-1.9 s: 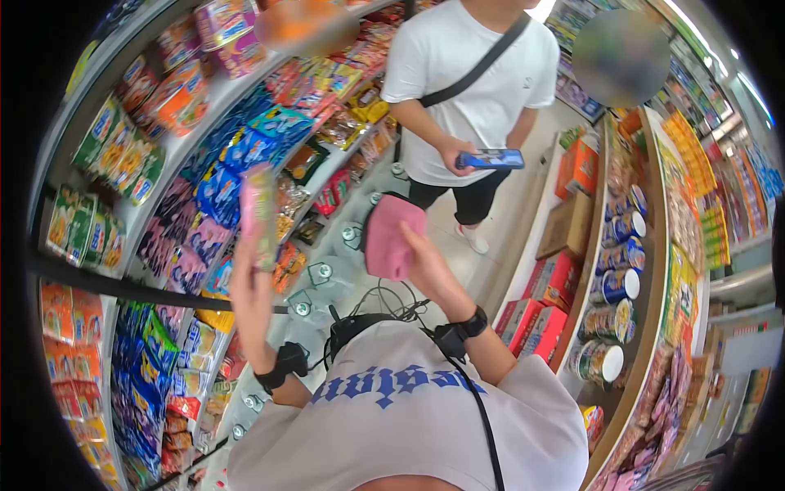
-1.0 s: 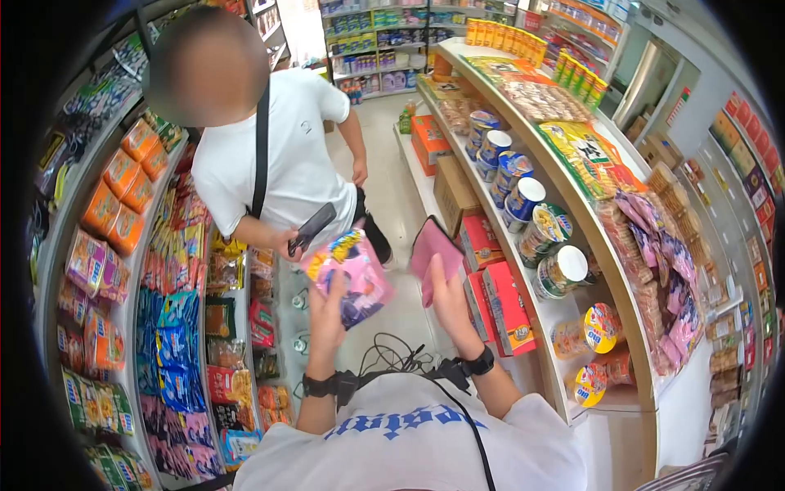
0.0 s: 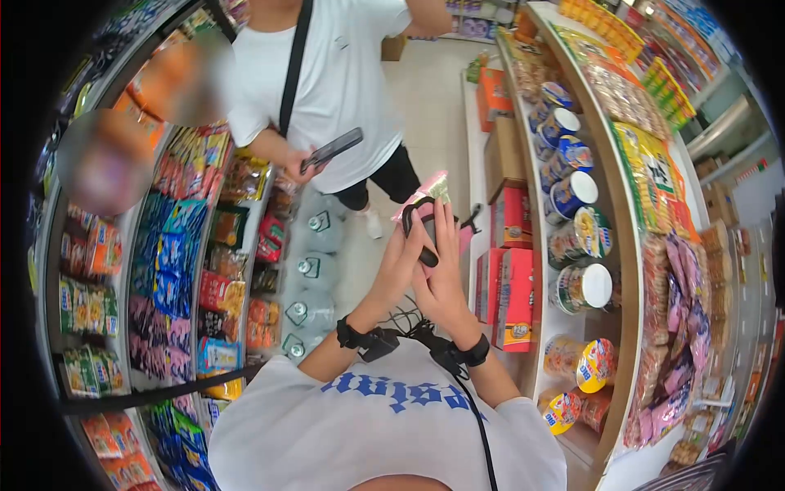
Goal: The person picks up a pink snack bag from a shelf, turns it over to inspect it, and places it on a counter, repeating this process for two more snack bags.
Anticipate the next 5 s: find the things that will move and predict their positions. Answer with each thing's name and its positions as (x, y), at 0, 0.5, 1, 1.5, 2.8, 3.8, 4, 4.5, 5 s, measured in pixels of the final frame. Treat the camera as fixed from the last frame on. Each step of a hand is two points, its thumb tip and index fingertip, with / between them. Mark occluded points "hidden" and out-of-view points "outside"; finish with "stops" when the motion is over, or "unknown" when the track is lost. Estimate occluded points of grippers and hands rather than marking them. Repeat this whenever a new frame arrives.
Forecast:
pink snack bag: (424, 204) (358, 251) (302, 257) (323, 247) (668, 289) hidden hidden hidden hidden
pink cloth with black edge: (439, 233) (409, 251) (329, 246) (372, 280) (645, 345) (377, 264) (352, 280) (313, 266) (251, 282)
left hand: (422, 227)/(426, 209) (325, 216)/(340, 206) (277, 230)/(312, 226) (311, 267)/(322, 251) (395, 246)/(407, 239) (358, 290)/(364, 257) (334, 294)/(341, 278) (282, 285)/(299, 285) (249, 287)/(261, 269)
right hand: (412, 261)/(419, 216) (388, 249)/(389, 232) (315, 256)/(330, 216) (350, 268)/(353, 261) (653, 331)/(661, 334) (364, 267)/(372, 252) (346, 272)/(351, 267) (305, 257)/(311, 237) (253, 313)/(248, 305)

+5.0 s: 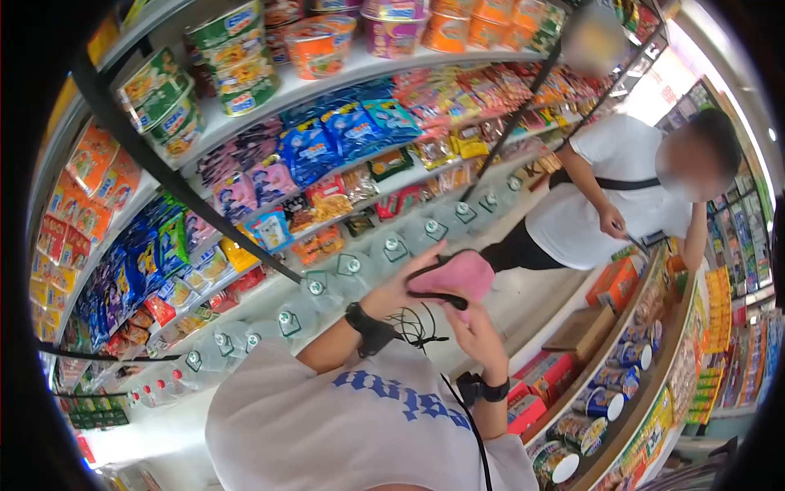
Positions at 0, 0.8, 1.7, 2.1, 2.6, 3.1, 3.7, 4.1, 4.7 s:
pink snack bag: (272, 179) (272, 179) (272, 179) (255, 190) (406, 247) (389, 261) (421, 300) (431, 305) (447, 286)
pink cloth with black edge: (455, 277) (452, 293) (467, 318) (453, 302) (423, 293) (477, 292) (499, 307) (510, 306) (476, 287)
left hand: (442, 274)/(455, 267) (348, 279)/(354, 263) (264, 199)/(266, 204) (242, 208)/(241, 217) (353, 256)/(360, 256) (393, 248)/(394, 230) (427, 299)/(430, 276) (438, 310)/(444, 280) (441, 308)/(452, 276)
right hand: (444, 308)/(440, 293) (463, 290)/(457, 277) (478, 307)/(478, 297) (466, 295)/(461, 285) (409, 271)/(408, 255) (491, 284)/(484, 273) (483, 295)/(490, 284) (502, 295)/(509, 287) (472, 284)/(474, 267)

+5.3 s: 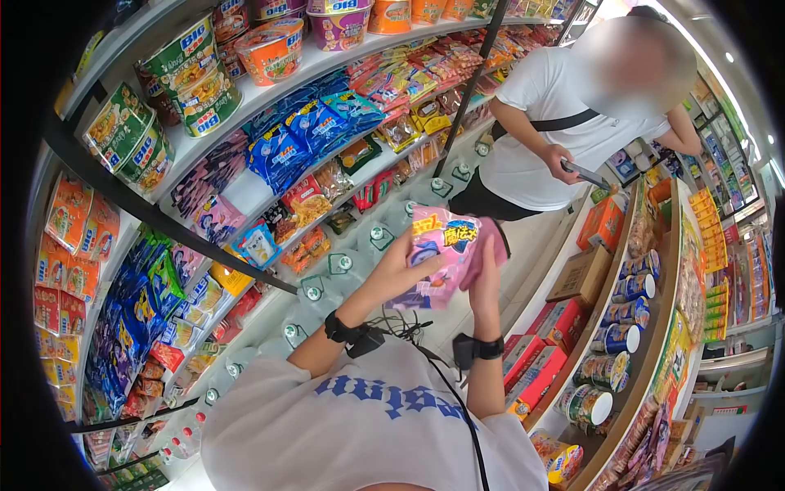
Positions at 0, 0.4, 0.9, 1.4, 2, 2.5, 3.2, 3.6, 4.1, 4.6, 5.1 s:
pink snack bag: (437, 255) (451, 237) (414, 258) (399, 232) (328, 250) (427, 261) (602, 381) (664, 428) (672, 435) hidden hidden
pink cloth with black edge: (487, 249) (473, 259) (461, 262) (430, 245) (375, 264) (480, 311) (582, 424) (627, 459) (647, 434) (515, 297) (389, 255)
left hand: (443, 259)/(440, 226) (452, 257)/(433, 206) (388, 226)/(414, 224) (378, 246)/(370, 220) (301, 221)/(329, 226) (397, 250)/(400, 240) (583, 352)/(583, 352) (586, 346)/(588, 344) (545, 291)/(544, 293) (357, 236)/(367, 233) (244, 224)/(240, 216)
right hand: (487, 238)/(468, 228) (442, 260)/(446, 233) (452, 244)/(431, 241) (407, 245)/(418, 217) (350, 262)/(350, 245) (476, 296)/(472, 295) (586, 409)/(593, 398) (640, 445)/(646, 448) (657, 433)/(650, 439) (526, 287)/(519, 278) (394, 243)/(383, 236)

